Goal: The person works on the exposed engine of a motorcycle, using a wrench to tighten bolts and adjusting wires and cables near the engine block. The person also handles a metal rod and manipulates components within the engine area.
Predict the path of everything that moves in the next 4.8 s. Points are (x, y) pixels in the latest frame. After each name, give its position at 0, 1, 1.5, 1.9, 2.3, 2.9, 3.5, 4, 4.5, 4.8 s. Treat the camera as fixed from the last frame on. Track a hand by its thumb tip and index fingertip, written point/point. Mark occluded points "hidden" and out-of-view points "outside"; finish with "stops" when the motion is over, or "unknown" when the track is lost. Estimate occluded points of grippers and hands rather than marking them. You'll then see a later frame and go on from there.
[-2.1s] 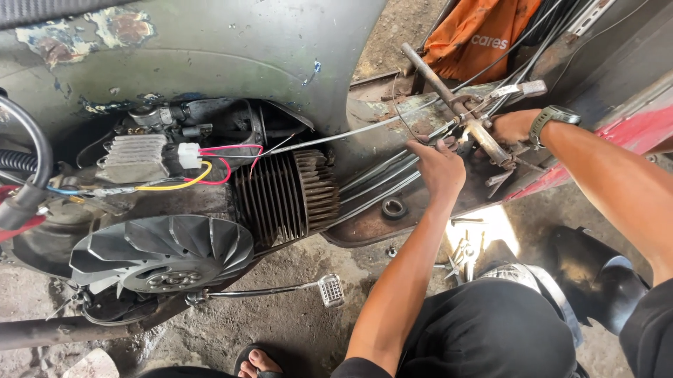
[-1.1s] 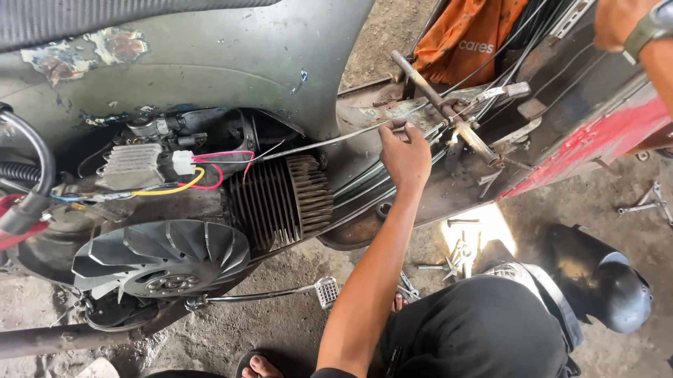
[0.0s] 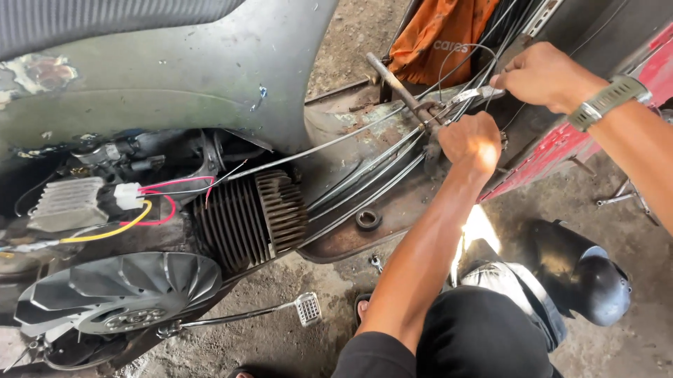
thin steel inner cable: (463, 46) (448, 71) (455, 44) (410, 66) (415, 75) (411, 62) (447, 72) (422, 67) (422, 72) (431, 82)
left hand: (481, 131)/(489, 146) (408, 77)/(405, 72) outside (407, 32)/(417, 26) (403, 40)/(414, 34) (406, 54)/(418, 44) (410, 62)/(424, 48) (371, 72)/(382, 59) (379, 76)/(390, 62) (388, 89)/(398, 76)

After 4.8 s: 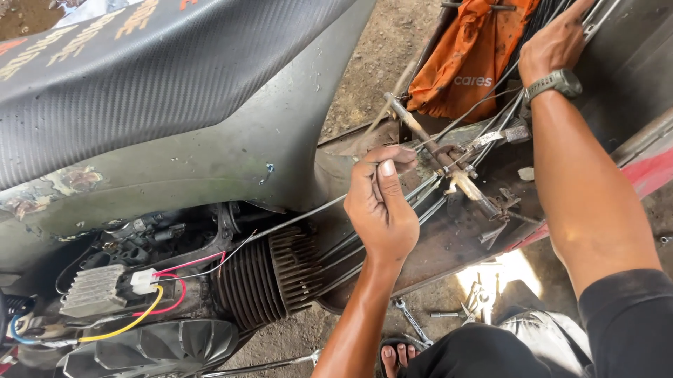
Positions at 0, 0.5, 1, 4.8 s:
thin steel inner cable: (444, 130) (446, 129) (442, 130) (490, 53)
left hand: (385, 165)/(396, 150) (401, 161)/(412, 143) (399, 169)/(409, 150) (447, 87)/(434, 82)
right hand: (560, 35)/(576, 4) (547, 49)/(551, 51) (543, 61)/(563, 47) unknown

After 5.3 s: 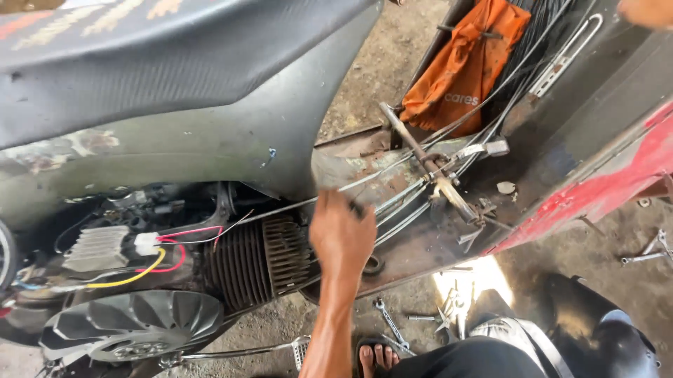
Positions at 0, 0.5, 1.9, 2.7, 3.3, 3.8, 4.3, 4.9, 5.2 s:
thin steel inner cable: (405, 163) (322, 246) (333, 194) (434, 135) (427, 135) (405, 147) (303, 208) (265, 219) (271, 217)
left hand: (361, 207)/(351, 208) (259, 315)/(257, 327) (287, 221)/(285, 219) (398, 155)/(395, 167) (412, 152)/(413, 160) (341, 190)/(344, 192) (280, 205)/(278, 221) (225, 221)/(222, 217) (242, 218)/(241, 221)

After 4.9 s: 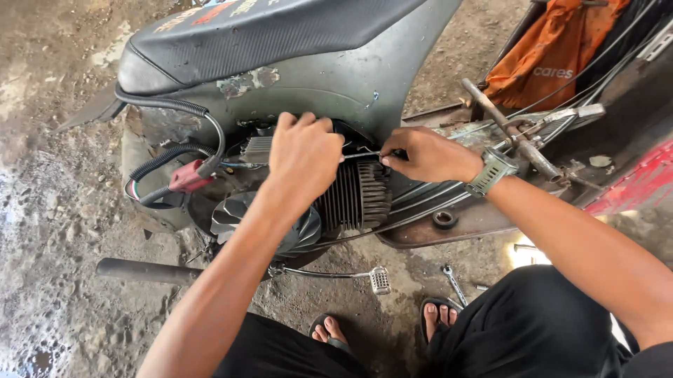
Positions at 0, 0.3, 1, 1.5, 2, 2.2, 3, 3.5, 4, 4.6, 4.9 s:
thin steel inner cable: (363, 155) (367, 155) (364, 155) (368, 157) (381, 154) (381, 153) (378, 153) (394, 151) (392, 158) (367, 148) (369, 148)
left hand: (334, 153)/(332, 149) (345, 154)/(344, 156) (353, 159)/(349, 154) (352, 155)/(347, 154) (341, 147)/(343, 154) (340, 147)/(342, 155) (345, 144)/(346, 146) (344, 145)/(347, 145) (348, 147)/(348, 146) (358, 150)/(361, 142) (357, 148)/(360, 141)
right hand: (386, 154)/(377, 153) (382, 158)/(374, 160) (374, 155)/(369, 164) (364, 202)/(366, 174) (365, 251)/(363, 243) (364, 244)/(363, 240) (396, 152)/(399, 151) (435, 155)/(439, 153) (432, 166)/(436, 161) (377, 154)/(373, 150) (378, 151)/(376, 151)

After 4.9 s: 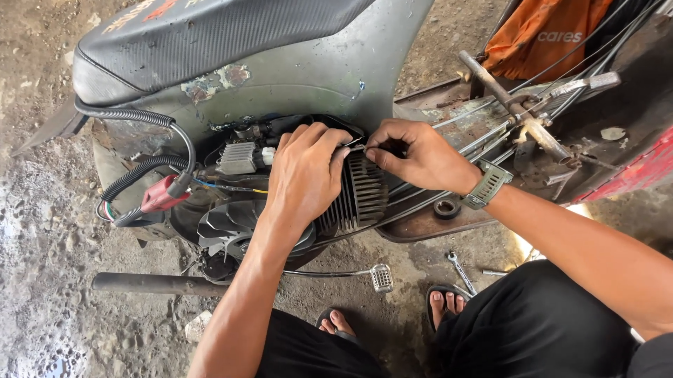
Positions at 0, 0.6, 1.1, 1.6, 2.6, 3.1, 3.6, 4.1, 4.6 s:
thin steel inner cable: (359, 148) (365, 147) (364, 150) (365, 156) (361, 156) (358, 150) (365, 151) (400, 138) (414, 132)
left hand: (345, 149)/(349, 141) (355, 150)/(357, 142) (358, 150)/(360, 150) (351, 151)/(360, 153) (355, 152)/(359, 149) (348, 146)/(352, 146) (345, 144)/(349, 144) stops
right hand: (369, 150)/(367, 151) (371, 147)/(373, 153) (368, 154)/(372, 156) (372, 160)/(379, 158) (365, 160)/(370, 163) (365, 152)/(361, 143) (384, 156)/(382, 153) (459, 125)/(463, 125) (493, 104)/(498, 110)

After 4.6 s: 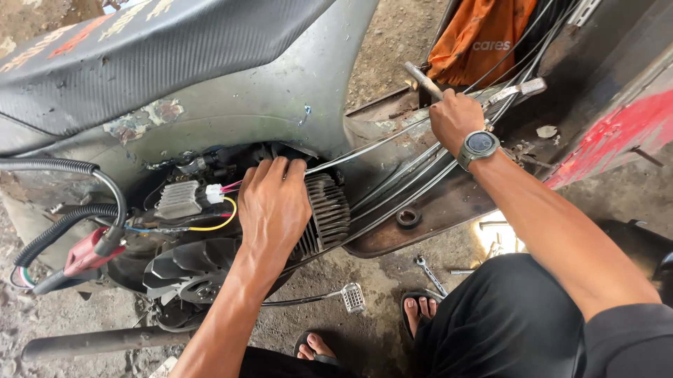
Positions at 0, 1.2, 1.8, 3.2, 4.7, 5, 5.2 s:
thin steel inner cable: (368, 149) (390, 148) (387, 147) (373, 159) hidden hidden hidden
left hand: (294, 173)/(298, 168) (287, 175)/(299, 170) (288, 168)/(301, 165) (293, 172)/(297, 167) (503, 92)/(482, 53) outside unknown
right hand: (440, 114)/(445, 119) (538, 54)/(562, 44) (565, 36)/(591, 35) (423, 141)/(424, 145) unknown

